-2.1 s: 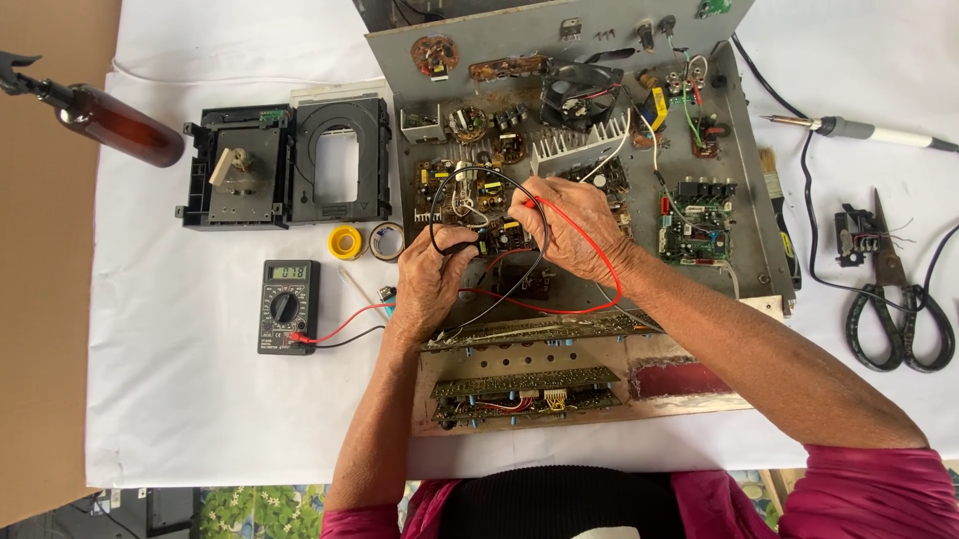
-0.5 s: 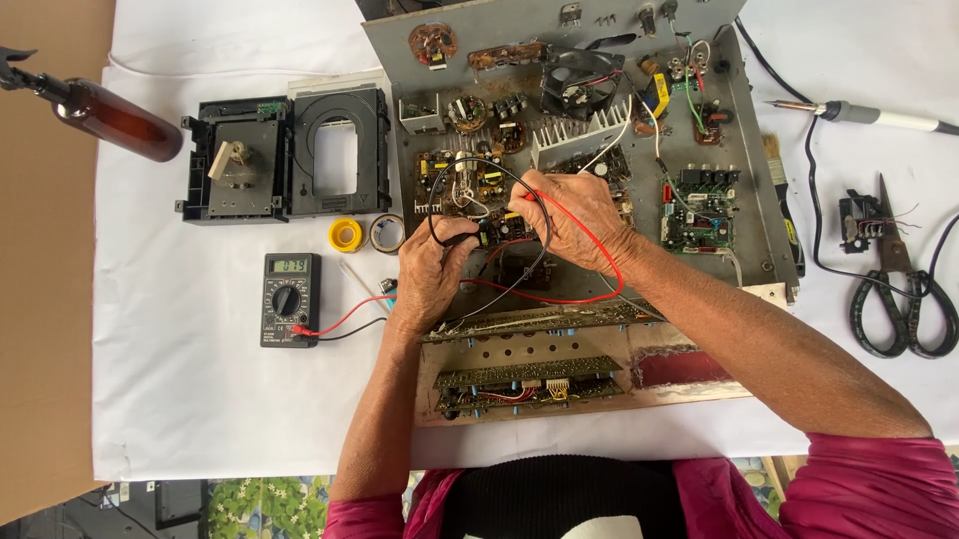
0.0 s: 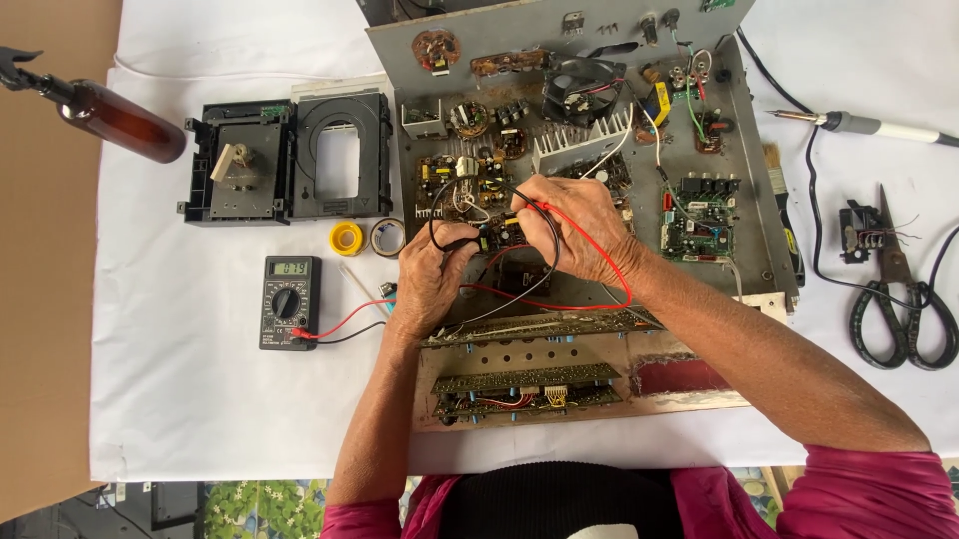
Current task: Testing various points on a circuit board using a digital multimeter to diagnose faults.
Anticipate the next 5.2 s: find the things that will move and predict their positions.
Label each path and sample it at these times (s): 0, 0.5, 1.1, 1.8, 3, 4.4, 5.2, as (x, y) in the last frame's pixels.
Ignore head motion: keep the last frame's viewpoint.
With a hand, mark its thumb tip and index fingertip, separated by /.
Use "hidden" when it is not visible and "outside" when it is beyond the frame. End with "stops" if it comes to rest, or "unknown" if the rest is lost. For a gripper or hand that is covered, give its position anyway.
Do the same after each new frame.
right hand: (516, 208)/(517, 217) (514, 201)/(521, 214) (517, 209)/(528, 220) (514, 197)/(524, 215) (510, 208)/(524, 220) (516, 197)/(529, 208) (516, 196)/(538, 213)

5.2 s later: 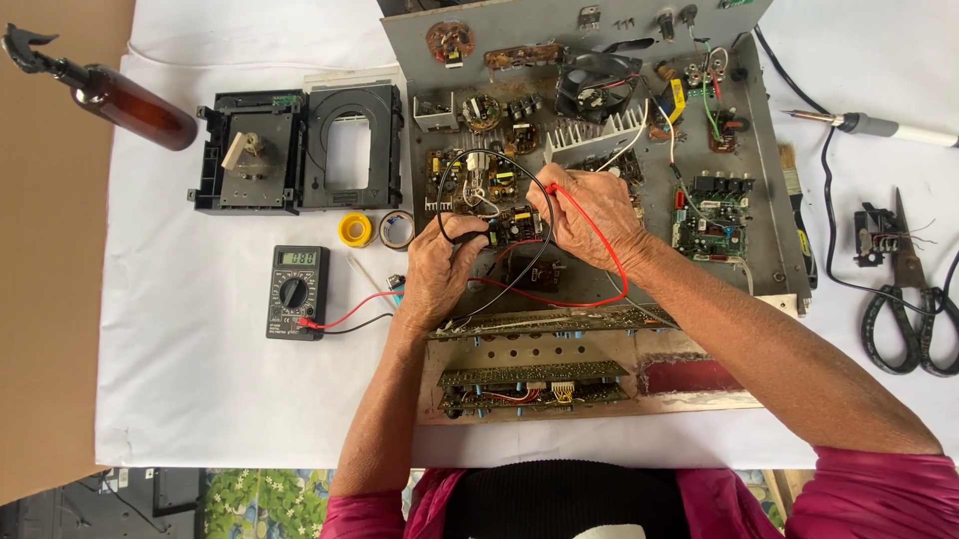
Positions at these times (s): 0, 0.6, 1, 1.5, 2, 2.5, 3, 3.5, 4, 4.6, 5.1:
red multimeter probe: (551, 187) (551, 188) (548, 191) (547, 191) (541, 195) (541, 197) (541, 198) (530, 206) stops
right hand: (530, 189)/(551, 207) (531, 192)/(551, 206) (525, 193)/(536, 204) (527, 192)/(532, 198) (523, 202)/(533, 211) (525, 197)/(536, 210) (523, 209)/(531, 213) (520, 204)/(527, 216) stops

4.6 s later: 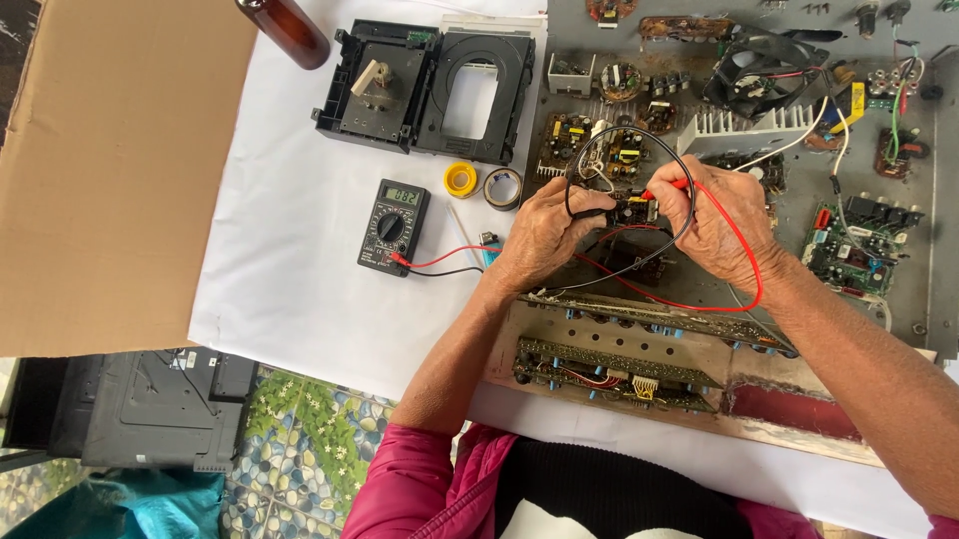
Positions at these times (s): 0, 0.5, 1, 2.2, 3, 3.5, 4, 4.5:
red multimeter probe: (665, 189) (667, 188) (667, 188) (795, 77) (929, 57) (881, 49) stops
right hand: (657, 180)/(661, 192) (660, 178)/(665, 195) (656, 184)/(665, 194) (809, 64)/(805, 64) (942, 38)/(939, 43) (749, 82)/(799, 46) (765, 70)/(772, 77) (751, 85)/(787, 54)

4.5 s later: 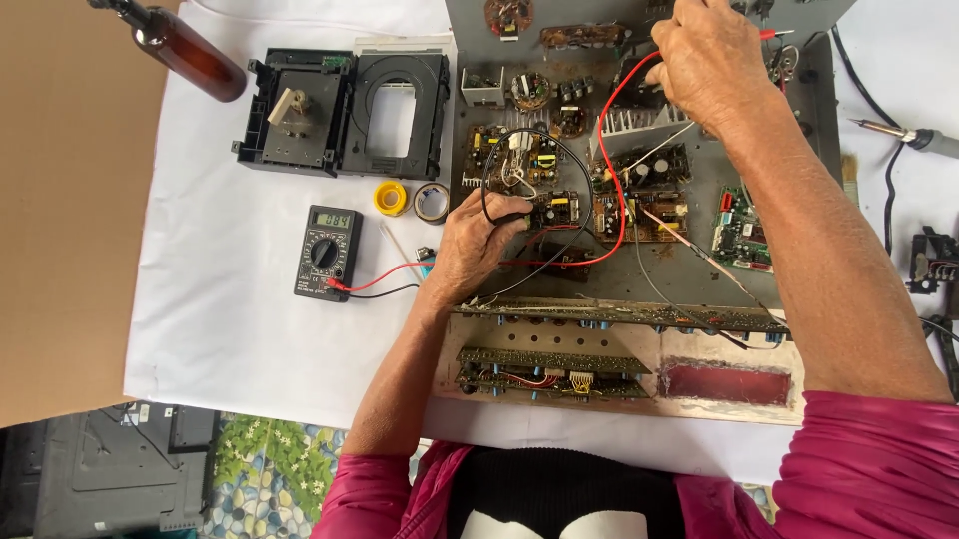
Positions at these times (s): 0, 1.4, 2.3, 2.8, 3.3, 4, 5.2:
red multimeter probe: (745, 37) hidden (728, 113) (738, 85) (656, 90) (563, 95) (593, 46)
black multimeter probe: (512, 217) (515, 217) (512, 215) (511, 215) (512, 214) (466, 190) (489, 121)
left hand: (524, 219)/(527, 208) (527, 219)/(528, 209) (526, 219)/(527, 206) (525, 216)/(528, 205) (524, 214)/(527, 205) (480, 188)/(478, 175) (492, 120)/(481, 151)

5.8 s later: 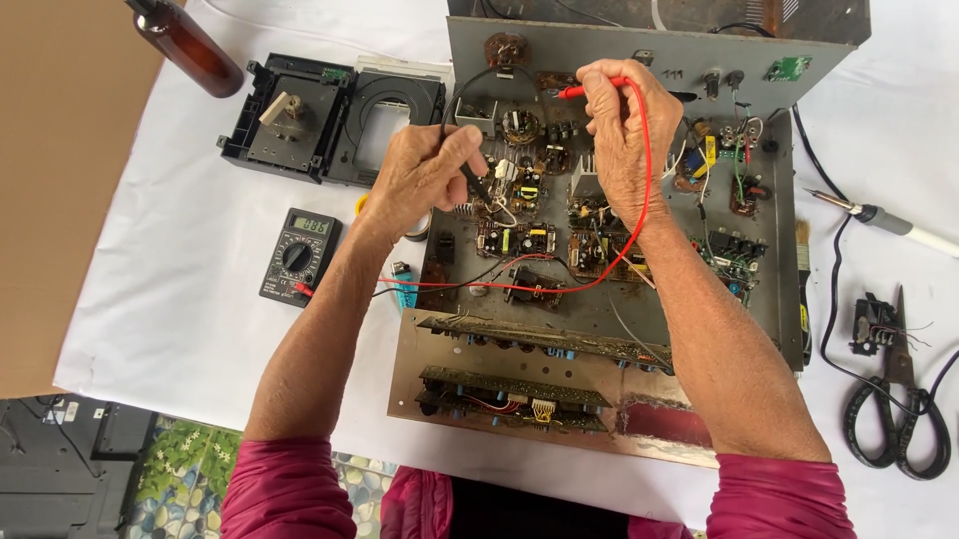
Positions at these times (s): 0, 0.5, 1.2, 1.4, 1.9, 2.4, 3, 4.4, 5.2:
red multimeter probe: (584, 88) (592, 81) (556, 116) (561, 112) (549, 99) (522, 86) (572, 44) (491, 119) (502, 141)
black multimeter probe: (472, 180) (448, 154) (447, 155) (448, 152) (444, 154) (458, 138) (550, 93) (469, 152) (470, 155)
left hand: (475, 134)/(482, 174) (453, 141)/(476, 128) (470, 149)/(474, 125) (478, 159)/(466, 159) (456, 153)/(462, 147) (485, 138)/(489, 147) (434, 193)/(454, 175) (489, 153)/(481, 131) (484, 157)/(476, 142)
right hand: (591, 74)/(578, 83) (607, 68)/(591, 73) (554, 102)/(547, 112) (558, 98)/(553, 107) (552, 98)/(542, 99) (506, 128)/(506, 118) (550, 97)/(548, 85) (494, 164)/(483, 148) (493, 167)/(494, 156)

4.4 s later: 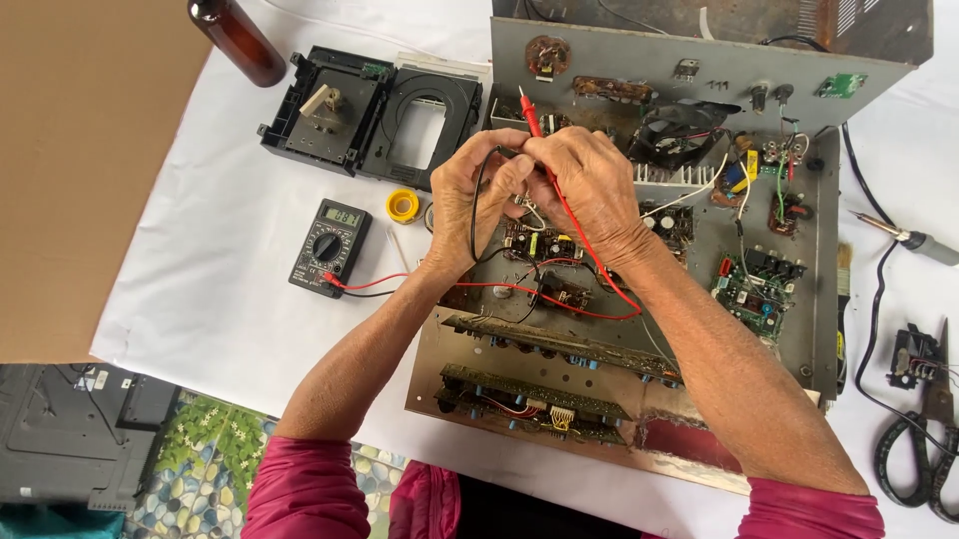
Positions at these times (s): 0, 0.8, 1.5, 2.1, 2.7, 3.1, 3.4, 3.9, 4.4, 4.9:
red multimeter probe: (533, 123) (543, 145) (528, 169) (531, 175) (529, 178) (531, 177) (534, 177) (542, 167) (532, 180) (533, 177)
black multimeter probe: (509, 154) (511, 158) (474, 175) (482, 177) (487, 178) (488, 178) (492, 173) (487, 174) stops
left hand: (530, 157)/(523, 134) (525, 161)/(518, 145) (488, 175)/(485, 169) (497, 179)/(494, 172) (505, 180)/(497, 176) (506, 177)/(497, 179) (509, 175)/(497, 172) (501, 170)/(492, 173) (505, 176)/(498, 176) (506, 176)/(499, 176)
right hand: (532, 167)/(523, 151) (531, 171)/(533, 159) (531, 160)/(524, 163) (530, 171)/(523, 171) (528, 170)/(521, 170) (529, 174)/(524, 172) (527, 173)/(522, 170) (531, 161)/(529, 160) (529, 174)/(522, 175) (528, 175)/(525, 172)

